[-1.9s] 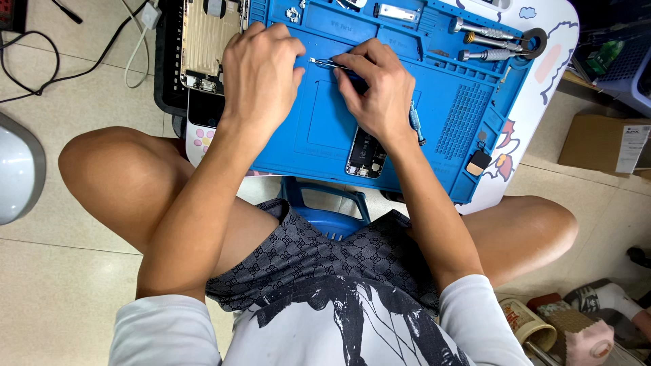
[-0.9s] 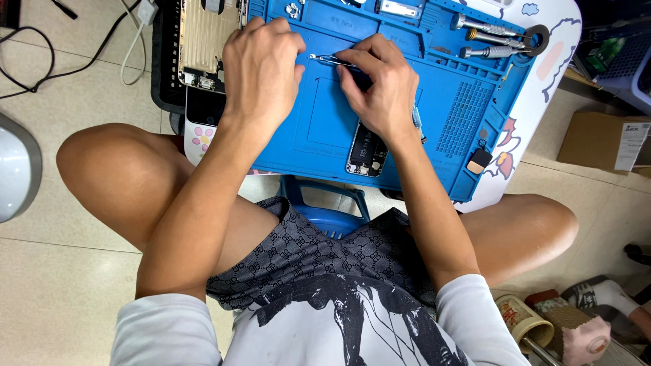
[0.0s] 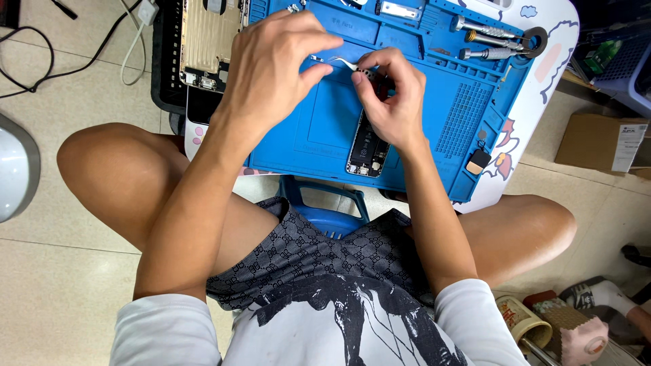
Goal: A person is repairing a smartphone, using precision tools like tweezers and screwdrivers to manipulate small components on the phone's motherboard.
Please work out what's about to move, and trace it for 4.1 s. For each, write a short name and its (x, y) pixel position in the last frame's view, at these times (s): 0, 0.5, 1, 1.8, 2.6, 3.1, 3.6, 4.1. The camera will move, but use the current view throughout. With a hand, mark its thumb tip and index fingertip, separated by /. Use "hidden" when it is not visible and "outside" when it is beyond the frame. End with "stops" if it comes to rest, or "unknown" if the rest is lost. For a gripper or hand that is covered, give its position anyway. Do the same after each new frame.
metal tweezers: (366, 72) (392, 80) (363, 85) (347, 95) (371, 85) (370, 94) (367, 92) (373, 82)
left hand: (330, 69)/(335, 34) (345, 64)/(347, 69) (305, 45)/(295, 28) (307, 56)/(294, 42) (312, 57)/(294, 42) stops
right hand: (359, 69)/(368, 66) (358, 100)/(368, 57) (346, 75)/(337, 73) (331, 77)/(329, 72) (351, 73)/(347, 71) (356, 84)/(346, 80) (349, 83)/(342, 79) (350, 78)/(346, 74)

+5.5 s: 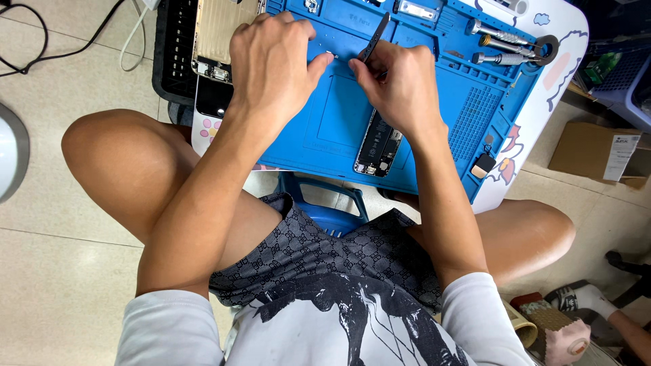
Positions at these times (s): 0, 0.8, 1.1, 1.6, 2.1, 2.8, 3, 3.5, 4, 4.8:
metal tweezers: (372, 43) (393, 60) (382, 69) (378, 70) (379, 70) (387, 65) (389, 50) (383, 32) (370, 22) (396, 51)
left hand: (331, 54)/(308, 41) (319, 71)/(307, 38) (317, 75)/(306, 45) (321, 73)/(308, 42) (321, 73)/(308, 42) (324, 71)/(309, 42) stops
right hand: (352, 62)/(371, 74) (365, 55)/(366, 52) (354, 63)/(356, 58) (352, 63)/(355, 61) (352, 63)/(355, 62) (354, 59)/(358, 56) (359, 43)/(359, 52) (353, 36)/(354, 58) (343, 33)/(358, 53) (363, 46)/(363, 54)

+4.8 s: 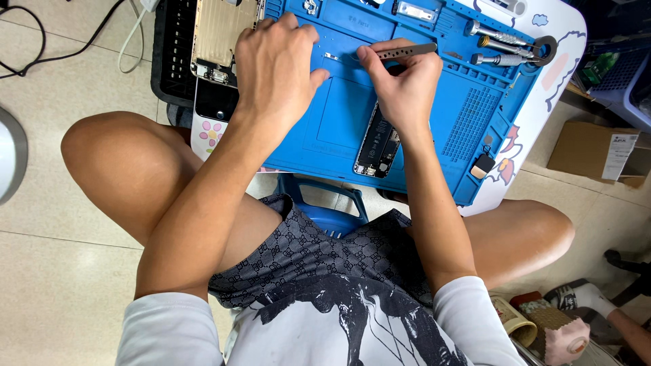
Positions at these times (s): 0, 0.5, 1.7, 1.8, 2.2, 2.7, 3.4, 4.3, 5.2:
metal tweezers: (395, 53) (367, 46) (357, 31) (348, 33) (389, 43) (379, 71) (376, 72) (374, 79) (374, 82)
right hand: (361, 48)/(362, 56) (341, 50)/(347, 56) (341, 44)/(361, 61) (337, 45)/(358, 59) (349, 46)/(355, 55) (351, 64)/(356, 58) (348, 64)/(353, 62) (344, 65)/(348, 68) (346, 67)/(347, 70)

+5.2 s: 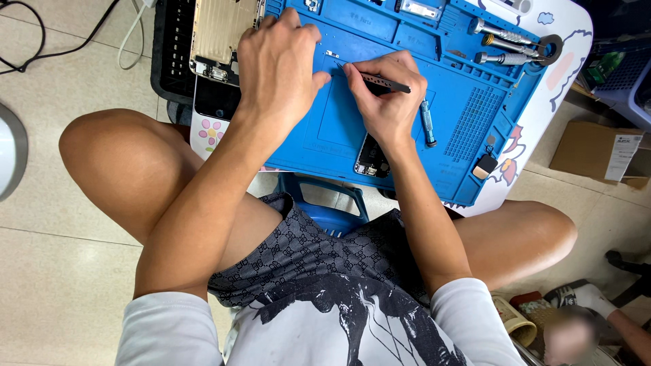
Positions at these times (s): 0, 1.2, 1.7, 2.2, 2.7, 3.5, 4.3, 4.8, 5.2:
metal tweezers: (377, 80) (378, 80) (380, 78) (384, 79) (407, 70) (337, 92) (340, 89) (332, 93) (335, 94)
left hand: (330, 77)/(309, 44) (328, 79)/(313, 42) (328, 78)/(313, 41) (326, 79)/(314, 40) (323, 67)/(321, 34) (326, 63)/(321, 32) (328, 63)/(322, 33) (321, 61)/(319, 34) (324, 58)/(317, 29)
right hand: (349, 65)/(350, 68) (348, 68)/(352, 72) (348, 65)/(352, 69) (352, 65)/(355, 70) (413, 55)/(392, 45) (356, 61)/(358, 67) (363, 62)/(365, 79) (351, 56)/(358, 77) (340, 58)/(358, 72)

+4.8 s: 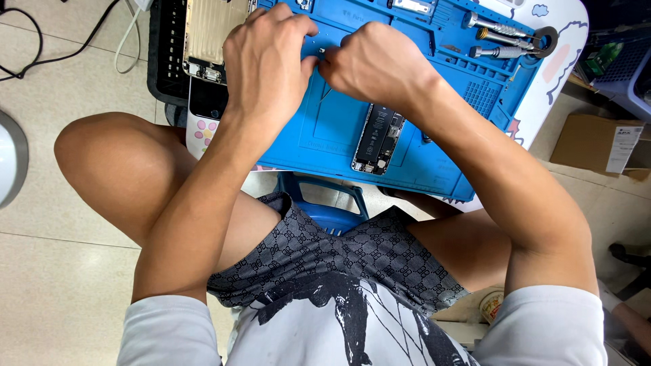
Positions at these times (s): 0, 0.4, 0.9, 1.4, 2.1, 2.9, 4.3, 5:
metal tweezers: (328, 93) (330, 93) (327, 94) (325, 99) (434, 140) (479, 100) (480, 141) (484, 145)
left hand: (316, 61)/(312, 33) (319, 58)/(311, 29) (316, 57)/(310, 32) (322, 52)/(312, 29) (411, 115)/(418, 109) (407, 92)/(404, 97) (413, 114)/(418, 114) (414, 114)/(418, 112)
right hand: (345, 55)/(353, 75) (334, 57)/(353, 70) (350, 55)/(352, 76) (340, 58)/(349, 79) (418, 105)/(416, 111) (487, 98)/(447, 89) (450, 130)/(446, 128) (454, 127)/(445, 131)

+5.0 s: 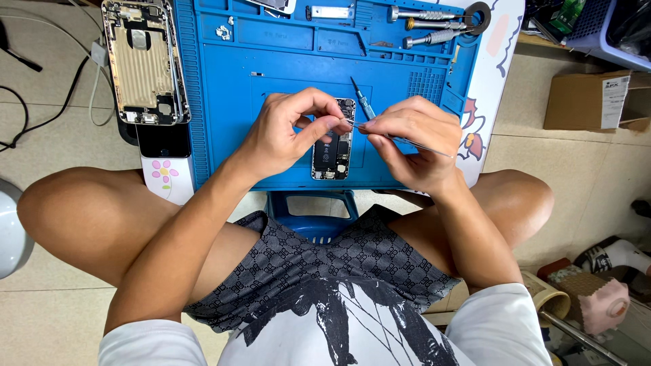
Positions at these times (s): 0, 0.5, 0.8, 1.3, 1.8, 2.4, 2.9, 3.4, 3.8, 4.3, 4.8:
metal tweezers: (401, 139) (395, 160) (397, 158) (388, 167) (428, 120) (358, 149) (371, 125) (368, 142) (371, 148) (351, 151) (352, 142)
left hand: (337, 120)/(342, 117) (336, 121)/(342, 122) (336, 124)/(341, 126) (340, 120)/(346, 118) (342, 122)/(347, 123) (343, 135)/(350, 131) (336, 123)/(345, 114) (342, 138)/(349, 135) (346, 139)/(350, 135) (343, 130)/(346, 129) (342, 129)/(347, 125)
right hand: (368, 127)/(362, 132) (366, 143)/(359, 142) (365, 140)/(357, 143) (372, 129)/(358, 140) (415, 113)/(388, 110) (357, 126)/(354, 132) (345, 119)/(347, 119) (344, 138)/(346, 141) (348, 132)/(348, 136) (346, 127)/(350, 132) (349, 127)/(354, 127)

